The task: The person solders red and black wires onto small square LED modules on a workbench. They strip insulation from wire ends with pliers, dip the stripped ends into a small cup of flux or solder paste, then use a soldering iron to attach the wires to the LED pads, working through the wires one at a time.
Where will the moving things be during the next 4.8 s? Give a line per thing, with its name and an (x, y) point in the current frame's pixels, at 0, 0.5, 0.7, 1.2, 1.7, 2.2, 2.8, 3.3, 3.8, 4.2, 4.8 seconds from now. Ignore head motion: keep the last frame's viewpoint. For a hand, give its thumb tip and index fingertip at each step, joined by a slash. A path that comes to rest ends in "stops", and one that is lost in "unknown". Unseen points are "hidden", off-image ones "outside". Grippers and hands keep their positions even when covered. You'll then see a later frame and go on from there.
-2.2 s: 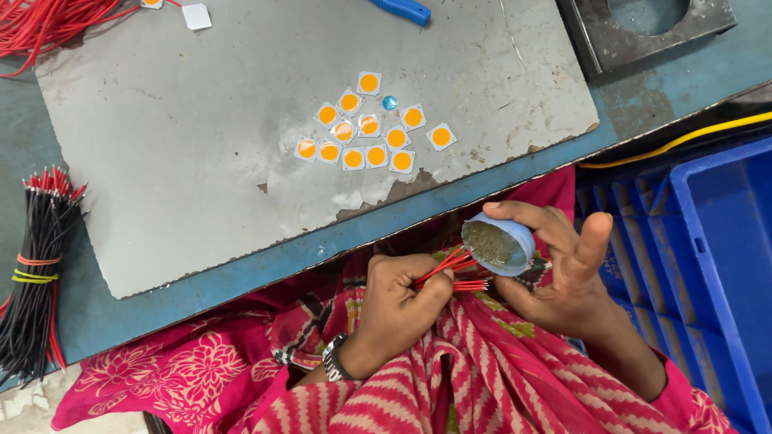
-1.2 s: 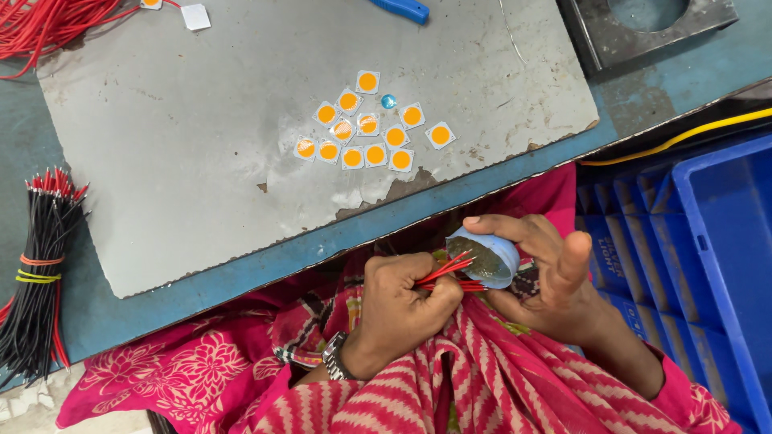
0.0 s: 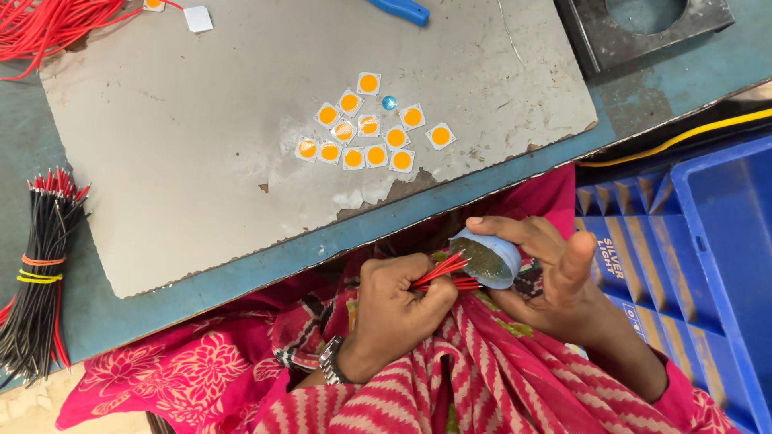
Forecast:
bunch of short red wires: (439, 272) (440, 271) (438, 273) (439, 284) (455, 306) (430, 281) (417, 263) (416, 256) (414, 260) stops
small blue flux cup: (486, 258) (482, 258) (491, 252) (502, 240) (505, 240) (503, 237) (491, 244) (487, 242) (488, 245) (487, 248) (486, 253)
left hand: (442, 277)/(423, 291) (443, 279)/(421, 291) (440, 279)/(421, 289) (448, 288)/(435, 276) (458, 295)/(446, 278) (432, 286)/(431, 289) (426, 265)/(420, 274) (426, 259)/(424, 261) (423, 265)/(420, 279) (425, 269)/(412, 287) (425, 273)/(427, 280)
right hand: (482, 278)/(594, 236) (482, 275)/(590, 231) (490, 270)/(601, 224) (496, 268)/(630, 192) (494, 278)/(639, 173) (494, 272)/(633, 187) (486, 267)/(608, 193) (483, 266)/(599, 190) (483, 269)/(596, 196) (482, 273)/(594, 201) (479, 277)/(592, 210)

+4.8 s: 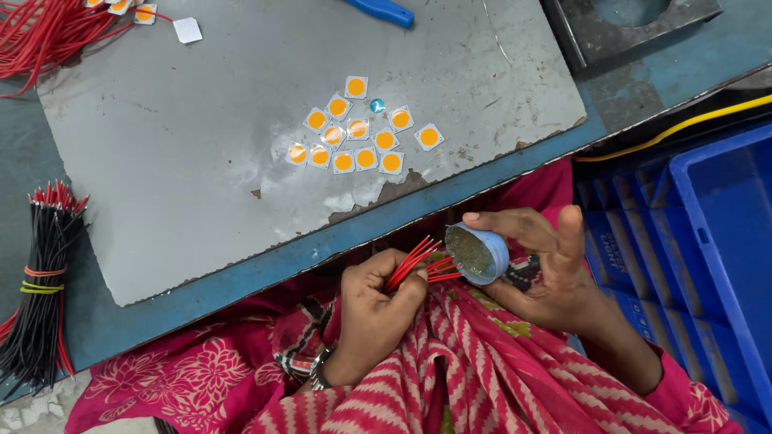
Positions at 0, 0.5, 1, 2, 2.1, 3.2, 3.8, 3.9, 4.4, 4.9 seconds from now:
small blue flux cup: (476, 252) (476, 255) (471, 261) (467, 261) (466, 264) (473, 255) (465, 266) (463, 267) (472, 255) (477, 256)
left hand: (419, 273)/(421, 280) (414, 274)/(417, 281) (414, 271)/(408, 289) (420, 276)/(411, 288) (421, 278)/(410, 287) (418, 276)/(412, 281) (423, 279)/(408, 287) stops
right hand: (472, 276)/(576, 206) (474, 280)/(577, 209) (470, 284)/(570, 224) (467, 282)/(560, 230) (467, 282)/(555, 232) (475, 278)/(572, 221) (465, 285)/(554, 233) (465, 287)/(550, 235) (474, 276)/(569, 218) (476, 275)/(582, 209)

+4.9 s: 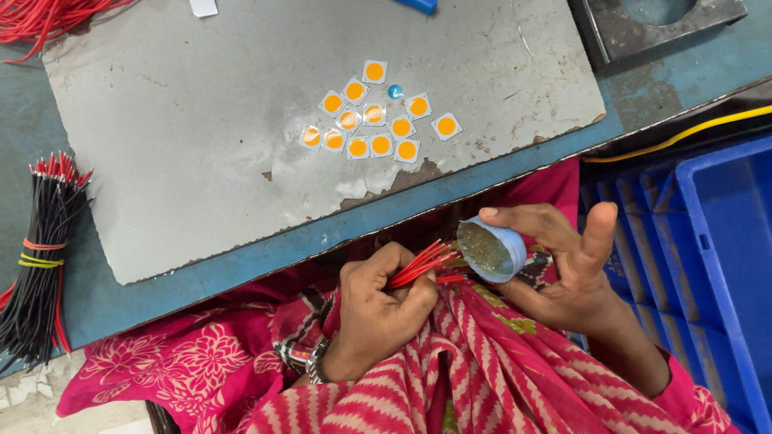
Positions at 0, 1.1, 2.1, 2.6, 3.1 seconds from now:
bunch of short red wires: (417, 266) (435, 276) (427, 255) stops
small blue flux cup: (491, 248) (506, 264) (487, 253) (482, 255) (487, 248)
left hand: (426, 273)/(419, 279) (444, 291)/(442, 293) (437, 265)/(441, 267) (439, 264)/(438, 267) (436, 267)/(427, 274)
right hand: (486, 269)/(606, 203) (501, 280)/(626, 231) (482, 274)/(590, 213) (477, 273)/(580, 212) (479, 271)/(590, 207)

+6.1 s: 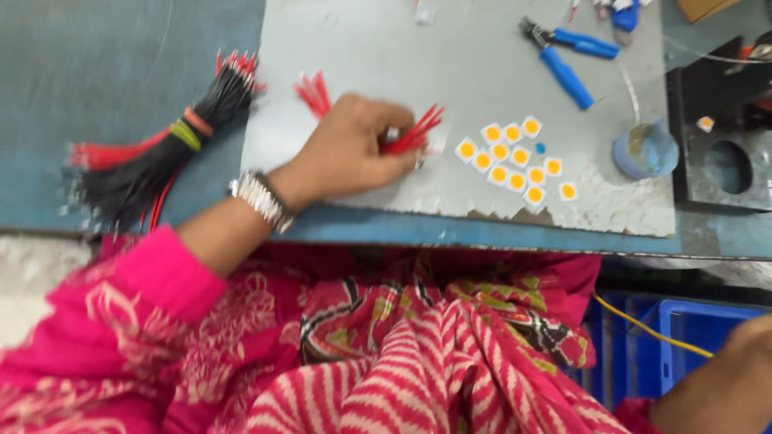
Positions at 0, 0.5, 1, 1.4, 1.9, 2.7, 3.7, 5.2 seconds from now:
bunch of short red wires: (398, 140) (411, 118) (404, 148) (420, 169) (426, 184) (422, 184) (434, 187) (447, 193)
yellow and blue soldering iron: hidden (631, 179) (511, 130) (523, 163) (710, 240) (738, 272) (712, 273) (591, 234)
square LED module with orange center: (467, 149) (467, 149) (467, 149) (463, 183) stops
left hand: (413, 155)/(403, 141) (425, 142)/(414, 135) (411, 168)/(400, 147) (427, 184)/(423, 165) (439, 195)/(454, 168) (436, 200)/(453, 169) (439, 200)/(448, 173) (437, 202)/(448, 177)
right hand: outside (611, 194)/(640, 166) (469, 163)/(487, 132) (464, 191)/(497, 162) (677, 266)/(698, 263) (771, 279)/(750, 280) (725, 297)/(707, 282) (589, 232)/(602, 216)

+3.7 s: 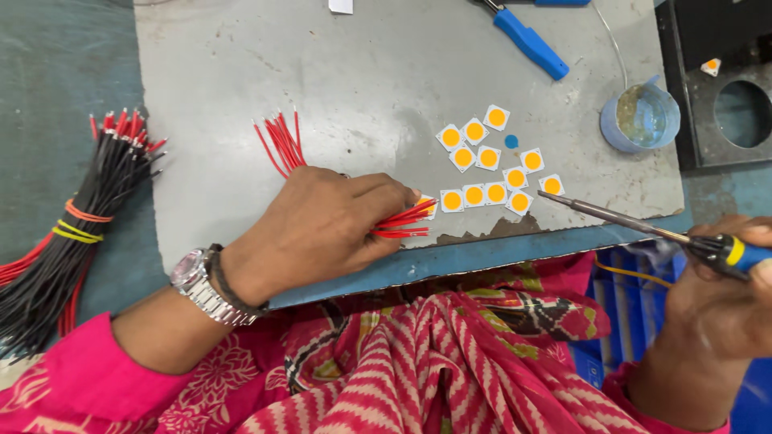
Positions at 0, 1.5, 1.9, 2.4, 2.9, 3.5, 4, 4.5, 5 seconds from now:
bunch of short red wires: (388, 224) (405, 228) (406, 230) (406, 229) (365, 169) (365, 157) (386, 211) (395, 222) (398, 217)
yellow and blue soldering iron: (731, 252) (579, 271) (561, 279) (583, 275) (672, 185) (494, 152) (496, 152) (499, 154) (613, 186)
square LED module with orange center: (425, 207) (427, 205) (427, 206) (427, 205) (389, 126) (383, 79) stops
square LED module with orange center: (451, 200) (451, 200) (451, 200) (451, 200) (451, 200) (443, 204) (440, 207) (436, 210) (435, 210)
left hand: (397, 239)/(402, 205) (396, 241)/(402, 210) (399, 243)/(409, 212) (399, 243)/(401, 215) (374, 184)/(376, 154) (379, 170)/(367, 163) (391, 231)/(392, 207) (396, 238)/(418, 205) (398, 237)/(415, 204)
right hand: (750, 282)/(726, 261) (576, 270)/(590, 246) (555, 270)/(562, 247) (571, 270)/(583, 242) (676, 230)/(701, 186) (452, 217)/(469, 179) (444, 218)/(469, 181) (441, 220)/(476, 181) (627, 259)/(636, 190)

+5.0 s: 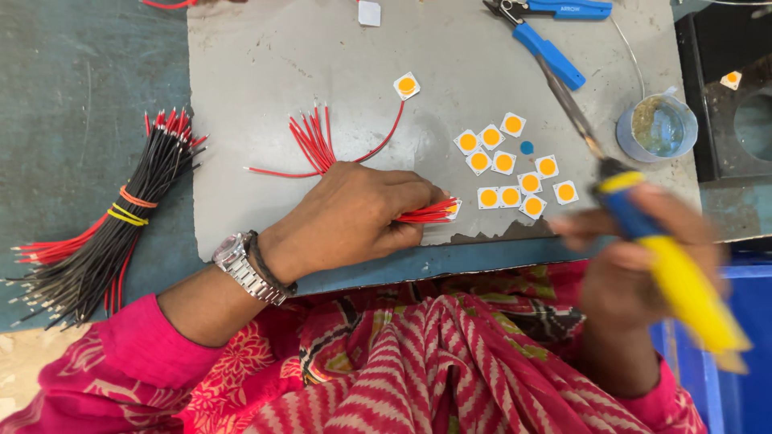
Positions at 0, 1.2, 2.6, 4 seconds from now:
yellow and blue soldering iron: (624, 190) (616, 247) (651, 230) (633, 226)
right hand: (636, 260)/(647, 195) (666, 251)/(667, 240) (713, 231)/(689, 229) (695, 220)/(679, 217)

